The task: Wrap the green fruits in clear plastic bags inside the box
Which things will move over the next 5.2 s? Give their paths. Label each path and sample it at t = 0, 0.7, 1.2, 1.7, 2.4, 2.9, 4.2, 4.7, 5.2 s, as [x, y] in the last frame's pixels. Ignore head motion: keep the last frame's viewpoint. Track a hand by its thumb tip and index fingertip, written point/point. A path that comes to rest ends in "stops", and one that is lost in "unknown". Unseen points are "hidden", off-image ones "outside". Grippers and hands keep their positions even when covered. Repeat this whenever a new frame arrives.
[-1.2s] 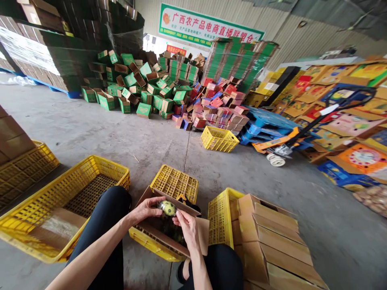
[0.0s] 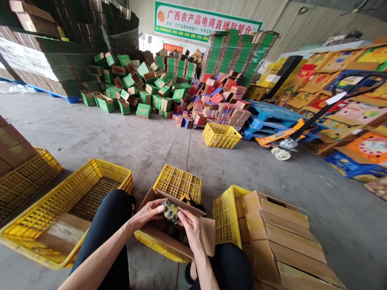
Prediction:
left hand: [164, 206]/[169, 200] [163, 202]/[165, 200] [166, 214]/[170, 206] [165, 209]/[169, 205] [165, 216]/[168, 198] [165, 213]/[166, 203] [165, 214]/[167, 206] [164, 209]/[164, 205] [166, 216]/[166, 211]
right hand: [179, 212]/[176, 207] [171, 221]/[172, 205] [181, 211]/[175, 210] [177, 212]/[176, 203] [178, 212]/[174, 207] [171, 219]/[175, 204] [182, 211]/[182, 212] [176, 213]/[177, 210] [168, 220]/[168, 218]

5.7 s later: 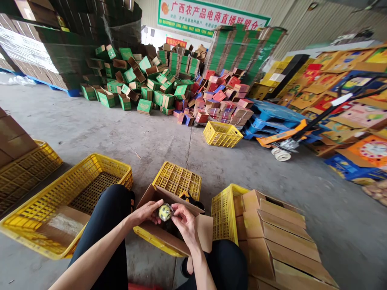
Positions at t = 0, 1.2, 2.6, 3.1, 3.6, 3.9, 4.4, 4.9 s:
green spotted fruit in clear plastic bag: [165, 213] [169, 208] [168, 209] [173, 208] [171, 211] [169, 210] [169, 208] [170, 205]
left hand: [164, 199]/[166, 212] [163, 199]/[161, 204] [163, 201]/[160, 203] [166, 207]/[164, 206] [163, 200]/[163, 204] [165, 215]/[172, 203] [165, 213]/[170, 206] [164, 206]/[162, 205]
right hand: [171, 216]/[174, 217] [177, 209]/[176, 209] [174, 210]/[177, 200] [171, 213]/[174, 205] [169, 212]/[172, 205] [173, 210]/[172, 203] [173, 209]/[176, 197] [179, 208]/[179, 198]

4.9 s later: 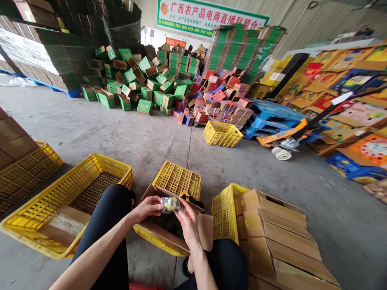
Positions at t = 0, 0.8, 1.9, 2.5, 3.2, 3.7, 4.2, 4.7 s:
left hand: [164, 206]/[162, 204] [164, 204]/[161, 203] [162, 203]/[163, 195] [163, 203]/[165, 194] [166, 213]/[168, 197] [164, 210]/[167, 203] [165, 209]/[168, 199] [163, 200]/[161, 203]
right hand: [179, 208]/[179, 198] [179, 206]/[180, 208] [181, 206]/[181, 201] [174, 211]/[172, 205] [177, 206]/[176, 208] [175, 211]/[178, 197] [179, 207]/[178, 205] [173, 209]/[173, 203]

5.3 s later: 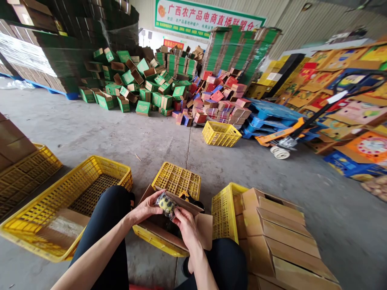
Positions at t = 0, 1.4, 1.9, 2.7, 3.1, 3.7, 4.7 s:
left hand: [162, 211]/[167, 191] [163, 212]/[167, 196] [163, 204]/[165, 198] [163, 212]/[165, 188] [162, 205]/[163, 200] [163, 200]/[164, 204] [162, 203]/[164, 200]
right hand: [175, 208]/[171, 209] [174, 209]/[174, 208] [172, 210]/[175, 211] [170, 213]/[172, 203] [171, 212]/[176, 196] [175, 208]/[174, 206] [173, 209]/[172, 202]

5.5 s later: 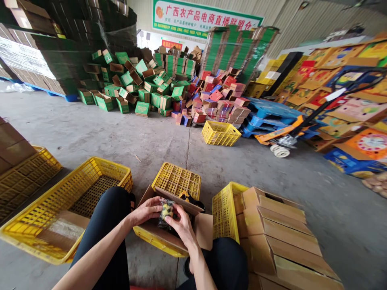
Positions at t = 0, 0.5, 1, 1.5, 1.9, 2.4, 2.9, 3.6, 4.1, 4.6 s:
left hand: [162, 208]/[166, 203] [164, 215]/[168, 203] [163, 216]/[168, 204] [161, 204]/[163, 200] [161, 201]/[162, 201] [162, 205]/[163, 192] [162, 205]/[163, 192] [163, 210]/[166, 193] [155, 217]/[165, 203] [153, 214]/[160, 208]
right hand: [165, 217]/[169, 203] [167, 214]/[171, 204] [173, 211]/[176, 198] [173, 211]/[175, 203] [173, 210]/[175, 210] [172, 210]/[175, 211] [171, 210]/[172, 212] [169, 213]/[172, 202] [176, 214]/[171, 210] [164, 222]/[165, 222]

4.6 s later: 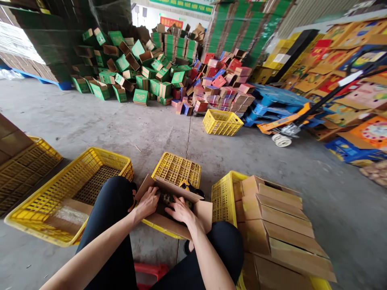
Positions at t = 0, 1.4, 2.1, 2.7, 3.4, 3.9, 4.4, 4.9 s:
left hand: [155, 202]/[162, 197] [165, 196]/[168, 187] [166, 196]/[170, 188] [166, 197]/[168, 182] [165, 194]/[168, 188] [166, 195]/[169, 187] [166, 201]/[169, 189] [165, 187]/[170, 190]
right hand: [165, 209]/[166, 209] [177, 199]/[178, 192] [179, 198]/[182, 200] [177, 199]/[176, 192] [179, 197]/[178, 191] [180, 196]/[180, 197] [180, 195]/[178, 191] [176, 203]/[179, 192]

